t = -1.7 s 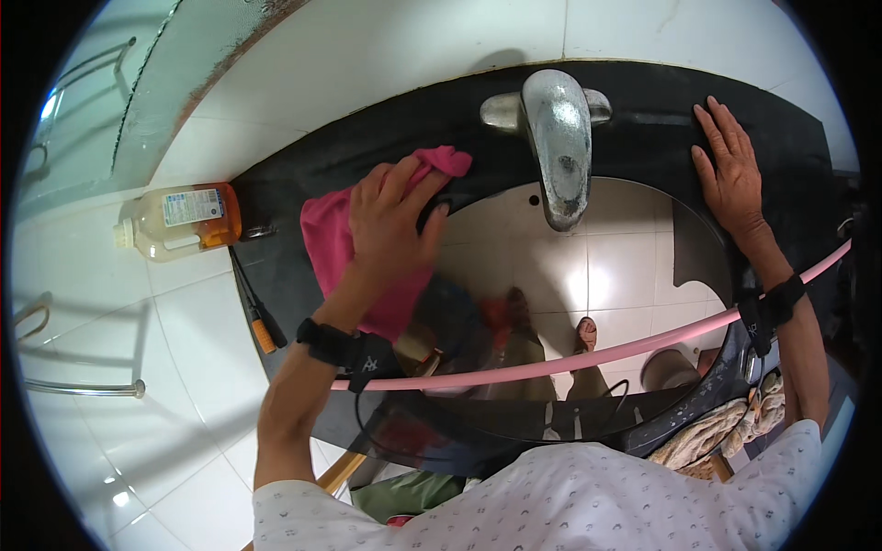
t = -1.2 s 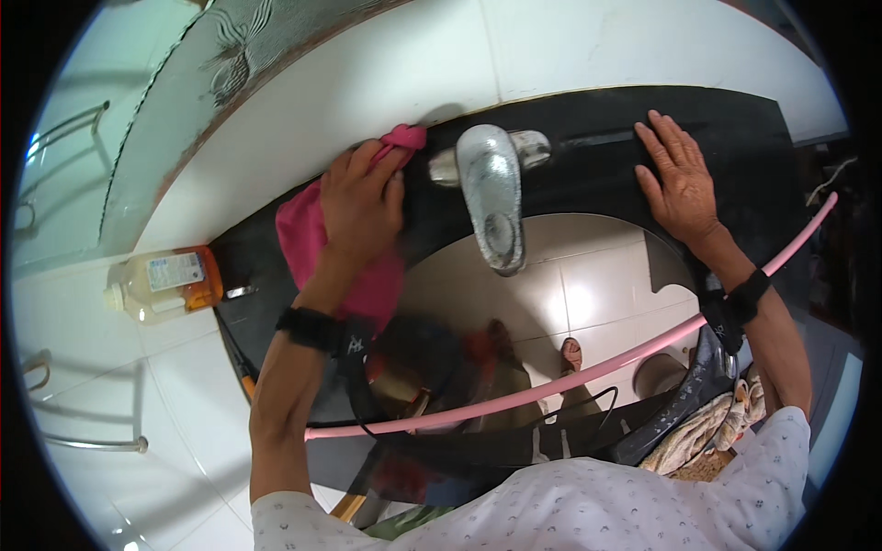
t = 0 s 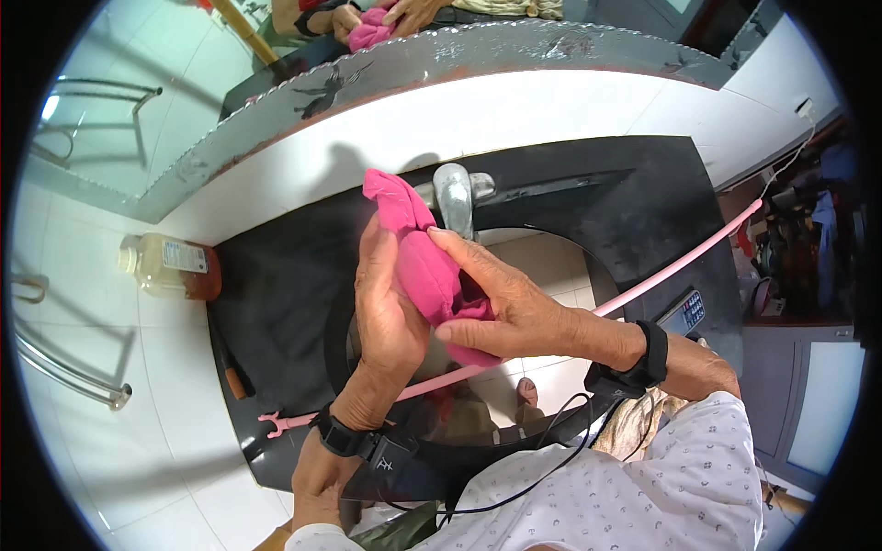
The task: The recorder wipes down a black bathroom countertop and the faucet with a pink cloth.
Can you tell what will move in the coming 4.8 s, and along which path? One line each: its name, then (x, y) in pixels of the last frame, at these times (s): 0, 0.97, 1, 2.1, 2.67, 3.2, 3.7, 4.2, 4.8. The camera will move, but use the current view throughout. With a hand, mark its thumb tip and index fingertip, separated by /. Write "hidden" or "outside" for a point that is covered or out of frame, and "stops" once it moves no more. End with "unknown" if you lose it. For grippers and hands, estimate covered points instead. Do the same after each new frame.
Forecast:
pink cloth: (430, 269) (568, 166) (569, 166) (538, 163) (542, 161) (584, 162) (643, 170) (575, 159) (568, 142)
left hand: (382, 234)/(401, 203) (321, 270)/(308, 254) stops
right hand: (446, 326)/(436, 234) (547, 190)/(538, 157) (540, 188)/(531, 156) (463, 141)/(452, 174) (467, 154)/(466, 178) (515, 162)/(511, 171) (590, 149)/(579, 150) (510, 192)/(494, 157) (543, 147)/(528, 109)

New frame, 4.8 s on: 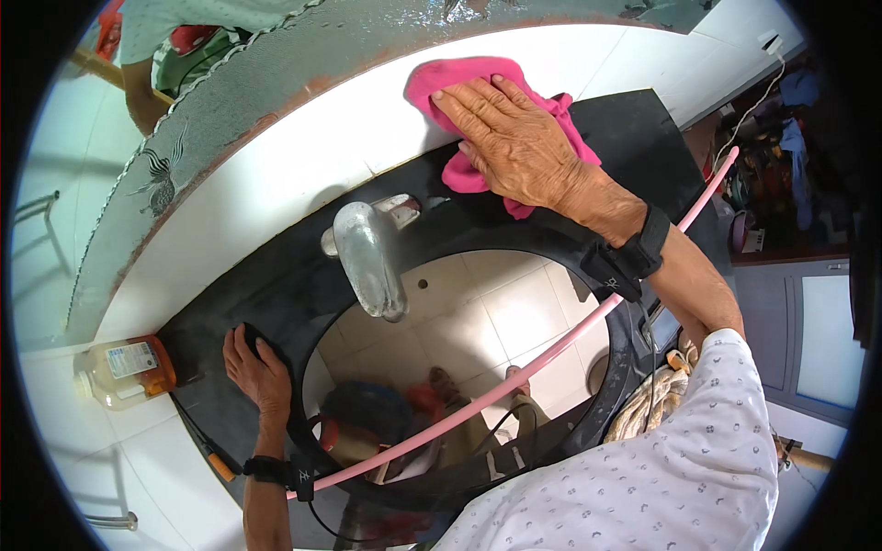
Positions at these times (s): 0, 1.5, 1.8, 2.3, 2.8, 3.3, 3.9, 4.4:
pink cloth: (503, 131) (504, 211) (476, 206) (606, 165) (606, 164) (649, 142) (541, 205) (640, 161)
right hand: (471, 143)/(441, 98) (472, 243)/(432, 234) (445, 226)/(393, 209) (588, 144)/(562, 115) (583, 143)/(560, 114) (643, 110)/(645, 106) (506, 218)/(486, 187) (626, 136)/(626, 119)

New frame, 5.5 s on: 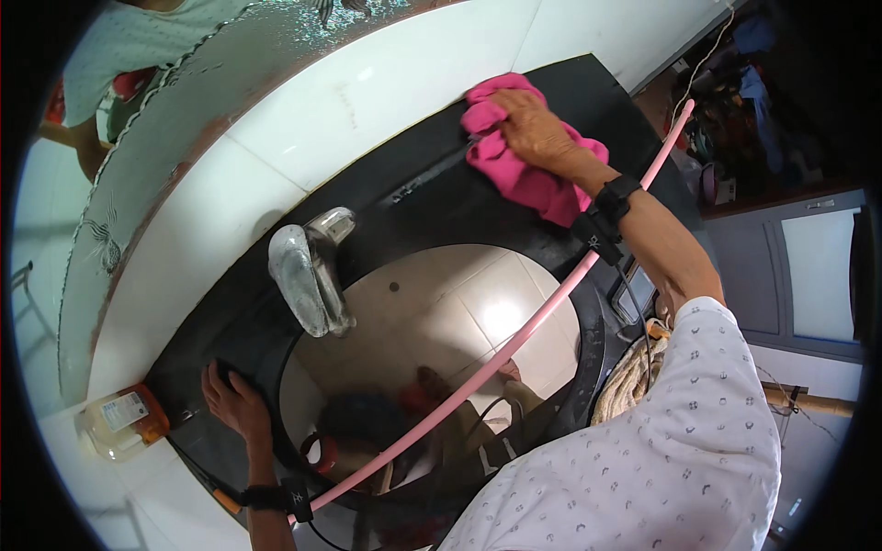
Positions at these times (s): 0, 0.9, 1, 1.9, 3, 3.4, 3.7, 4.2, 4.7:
pink cloth: (526, 156) (726, 172) (724, 176) (682, 213) (648, 193) (636, 181) (602, 147) (657, 201) (655, 184)
long pink forked pole: (524, 335) (524, 335) (524, 335) (518, 252) (469, 207) (458, 201) (448, 190) (431, 188) (415, 242)
left hand: (230, 375)/(209, 364) (400, 407)/(382, 371) (411, 408)/(392, 371) (438, 406)/(437, 393) (348, 388)/(335, 371) (331, 364)/(321, 364) (318, 364)/(310, 369) (305, 348)/(303, 335) (327, 342)/(325, 330)
right hand: (498, 128)/(483, 104) (748, 137)/(747, 125) (747, 144)/(746, 131) (694, 182)/(699, 157) (649, 167)/(645, 147) (638, 147)/(635, 126) (593, 108)/(597, 88) (650, 185)/(648, 162) (660, 162)/(655, 141)

